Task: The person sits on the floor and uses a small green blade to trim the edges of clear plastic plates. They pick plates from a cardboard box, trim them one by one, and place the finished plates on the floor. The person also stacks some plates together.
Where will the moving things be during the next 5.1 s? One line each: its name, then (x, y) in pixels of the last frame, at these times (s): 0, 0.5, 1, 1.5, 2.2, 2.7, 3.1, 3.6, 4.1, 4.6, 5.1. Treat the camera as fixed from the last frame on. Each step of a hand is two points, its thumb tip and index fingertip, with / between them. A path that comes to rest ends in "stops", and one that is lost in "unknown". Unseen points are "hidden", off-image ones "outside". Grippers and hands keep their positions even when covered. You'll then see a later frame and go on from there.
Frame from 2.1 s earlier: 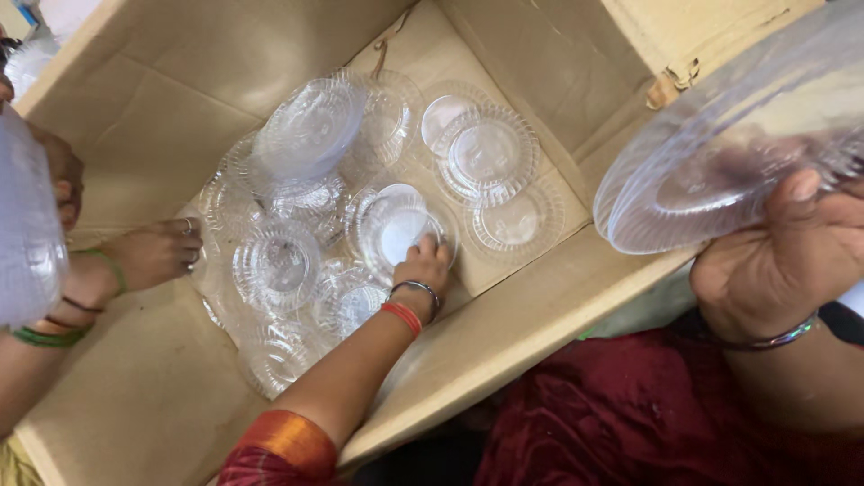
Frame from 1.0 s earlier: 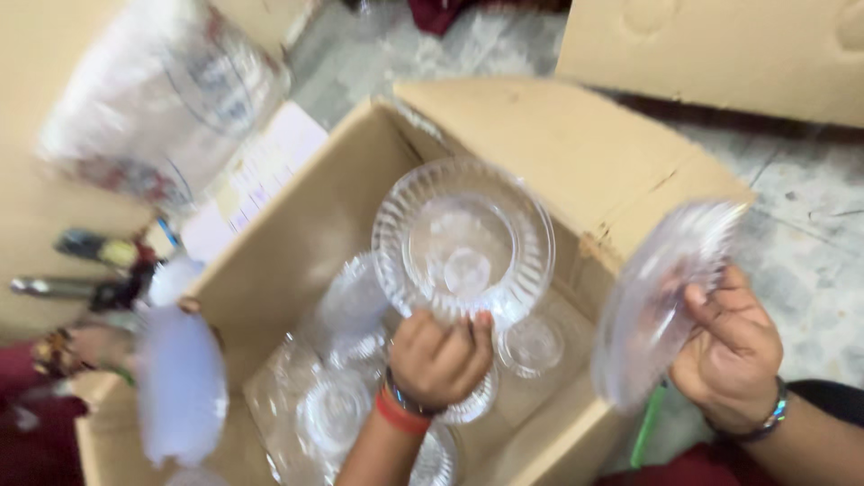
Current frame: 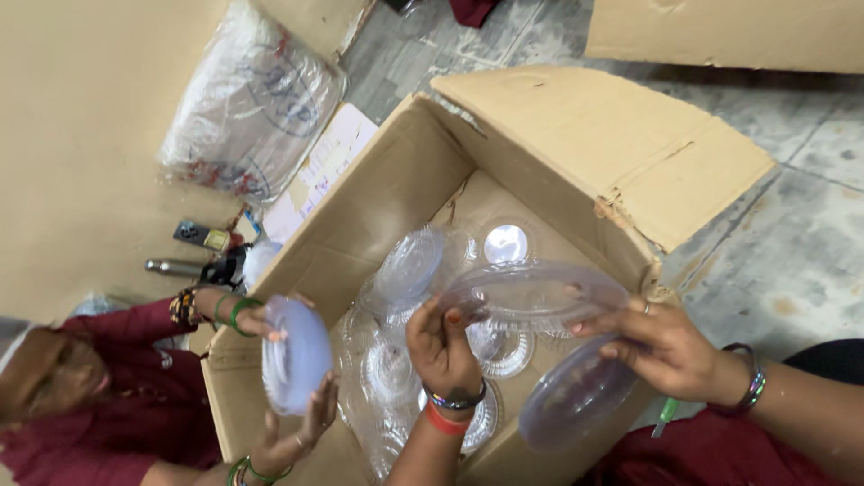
stack of clear plastic plates: (581, 393) (584, 403) (637, 384) (611, 394) (596, 393) (595, 392) (658, 436) outside outside outside outside
small bunch of clear plastic plates: (536, 298) (534, 287) hidden hidden (506, 298) (500, 294) (424, 431) outside hidden hidden hidden
left hand: (456, 320)/(437, 301) (460, 311)/(431, 285) (465, 323)/(463, 307) (443, 289)/(447, 274) (436, 323)/(406, 316) (429, 317)/(397, 308) (410, 477)/outside outside outside outside outside
right hand: (610, 349)/(587, 332) (612, 358)/(592, 341) (679, 334)/(652, 319) (653, 343)/(631, 335) (641, 350)/(620, 339) (639, 349)/(621, 337) (705, 379)/(675, 325) outside outside outside outside

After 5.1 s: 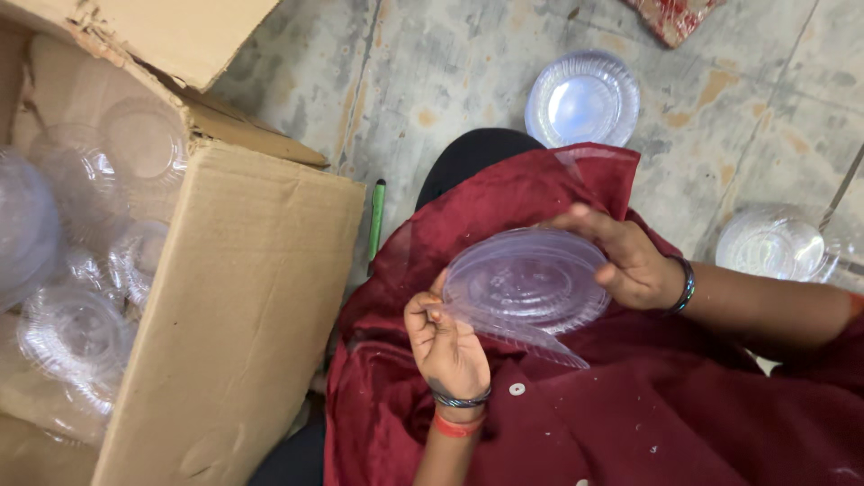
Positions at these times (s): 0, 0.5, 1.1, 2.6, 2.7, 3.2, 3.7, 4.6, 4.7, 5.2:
stack of clear plastic plates: (527, 282) (556, 285) (588, 243) (529, 243) stops
clear fluted plastic plate: (513, 335) (502, 280) (412, 300) (392, 266) (404, 267) (420, 268) (385, 283) (369, 291) (365, 283) (338, 225)
thin bunch of clear plastic plates: hidden hidden hidden (177, 332) (177, 332) (173, 316) (275, 351) (388, 311) (388, 346) (276, 327)
left hand: (442, 312)/(433, 301) (467, 310)/(467, 300) (355, 334)/(356, 324) (166, 305)/(119, 240) (214, 312)/(165, 242) (179, 318)/(166, 293) (320, 368)/(286, 369) (385, 349)/(363, 321) (375, 399)/(351, 376) (350, 347)/(349, 341)
right hand: (600, 275)/(558, 223) (564, 242)/(548, 200) (570, 208)/(556, 177) (395, 234)/(379, 240) (406, 230)/(393, 240) (420, 208)/(406, 219) (404, 226)/(377, 235) (407, 191)/(371, 238) (400, 217)/(373, 232) (399, 239)/(377, 232)

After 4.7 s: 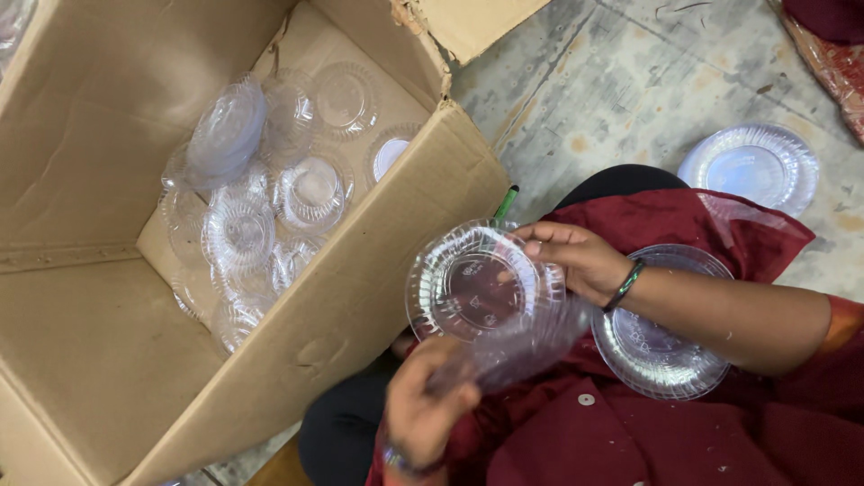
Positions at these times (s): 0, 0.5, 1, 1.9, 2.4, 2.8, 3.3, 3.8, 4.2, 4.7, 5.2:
clear fluted plastic plate: (481, 286) (475, 226) (477, 246) (502, 262) (511, 264) (511, 259) (511, 258) hidden hidden hidden hidden
thin bunch of clear plastic plates: (510, 348) (427, 292) (401, 318) (501, 280) (505, 292) (502, 296) (499, 293) (485, 290) (497, 314) (523, 364) (612, 370)
left hand: (468, 393)/(451, 363) (461, 337)/(462, 332) (441, 363)/(443, 365) (433, 325)/(414, 315) (443, 339)/(437, 346) (440, 348)/(449, 352) (450, 342)/(447, 348) (428, 319)/(398, 304) (441, 309)/(406, 291) (461, 330)/(430, 292) (533, 323)/(533, 293)
right hand: (538, 238)/(503, 243) (526, 258)/(506, 245) (520, 256)/(508, 257) (555, 274)/(535, 266) (565, 274)/(537, 260) (564, 276)/(534, 257) (567, 274)/(537, 257) (565, 280)/(548, 233) (576, 271)/(542, 223) (562, 277)/(522, 267) outside/(760, 223)

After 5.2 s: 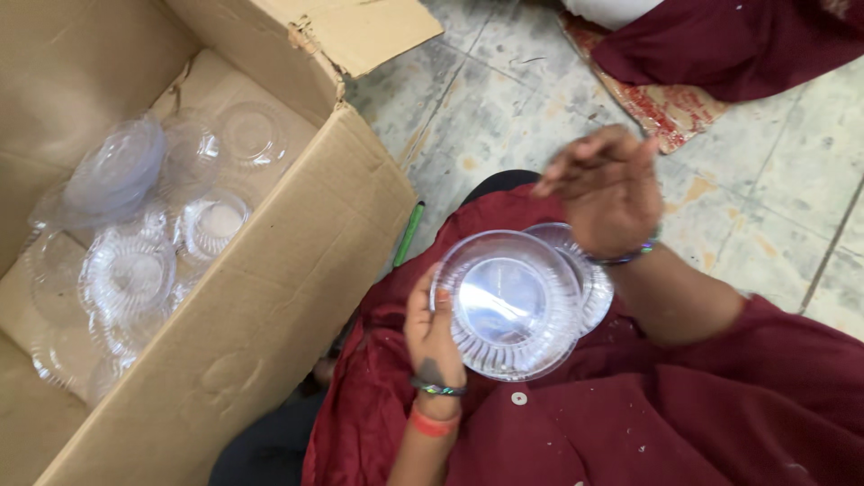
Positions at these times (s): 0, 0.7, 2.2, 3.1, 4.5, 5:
stack of clear plastic plates: (553, 281) (561, 310) hidden hidden (546, 286) (546, 286)
thick stack of clear plastic plates: (115, 171) (115, 171) (128, 152) (117, 134) (406, 327) (442, 337)
left hand: (443, 292)/(441, 268) (523, 318)/(493, 285) (150, 190)/(130, 137) (132, 156)/(121, 105) (369, 357)/(320, 336) (435, 350)/(376, 305)
right hand: (644, 155)/(583, 168) (603, 283)/(587, 257) (428, 335)/(415, 317) (469, 324)/(453, 304) (414, 298)/(370, 268) (422, 284)/(406, 275)

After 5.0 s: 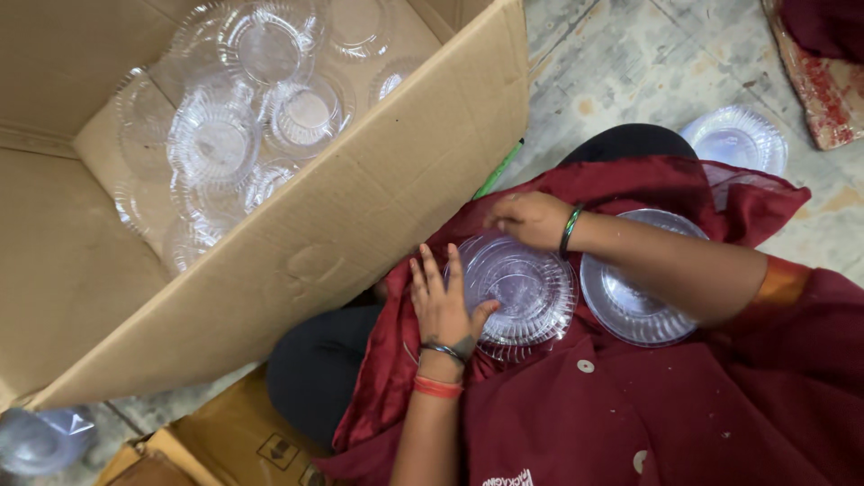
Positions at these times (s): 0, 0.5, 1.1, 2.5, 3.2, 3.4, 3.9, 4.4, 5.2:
thick stack of clear plastic plates: (510, 293) (517, 300) (445, 246) (459, 226) (462, 234) (460, 231) stops
left hand: (501, 304)/(453, 244) (509, 300)/(478, 280) (403, 290)/(382, 219) (394, 218)/(422, 199) (398, 224)/(430, 205) (398, 225)/(428, 212) (395, 218)/(422, 197) (396, 222)/(427, 205) (393, 220)/(438, 190)
right hand: (500, 233)/(485, 220) (511, 251)/(486, 249) (478, 230)/(445, 196) (515, 247)/(476, 205) (513, 239)/(478, 214) (513, 236)/(477, 210) (511, 244)/(477, 208) (510, 240)/(476, 210) (520, 224)/(502, 205)

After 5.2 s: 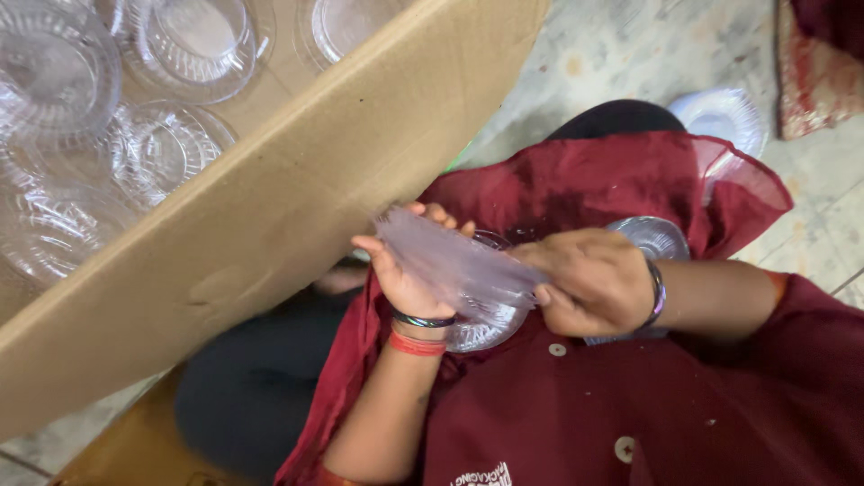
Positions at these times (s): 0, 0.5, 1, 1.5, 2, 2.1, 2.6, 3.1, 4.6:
stack of clear plastic plates: (628, 277) (628, 277) (628, 277) (661, 335) stops
thick stack of clear plastic plates: (456, 263) (692, 232) (688, 333) hidden hidden hidden hidden hidden hidden
few nested clear plastic plates: (473, 294) (473, 294) (473, 294) (473, 294) (473, 294) (473, 294) (473, 294) (471, 319) (500, 327)
clear fluted plastic plate: hidden (512, 331) (498, 342) (542, 389) (487, 312) (518, 326) (568, 258) (570, 213) (517, 288)
left hand: (357, 238)/(415, 199) (518, 249)/(547, 279) (527, 265)/(562, 292) (582, 316)/(591, 310) (413, 293)/(419, 289) (432, 396)/(418, 353) (517, 341)/(492, 310) (479, 292)/(480, 270) (419, 295)/(400, 274)
right hand: (538, 280)/(517, 254) (778, 362)/(775, 329) (703, 386)/(702, 356) (690, 321)/(697, 268) (700, 337)/(677, 248) (690, 298)/(604, 252) (633, 246)/(598, 204) (626, 235)/(621, 191) (606, 347)/(572, 272)

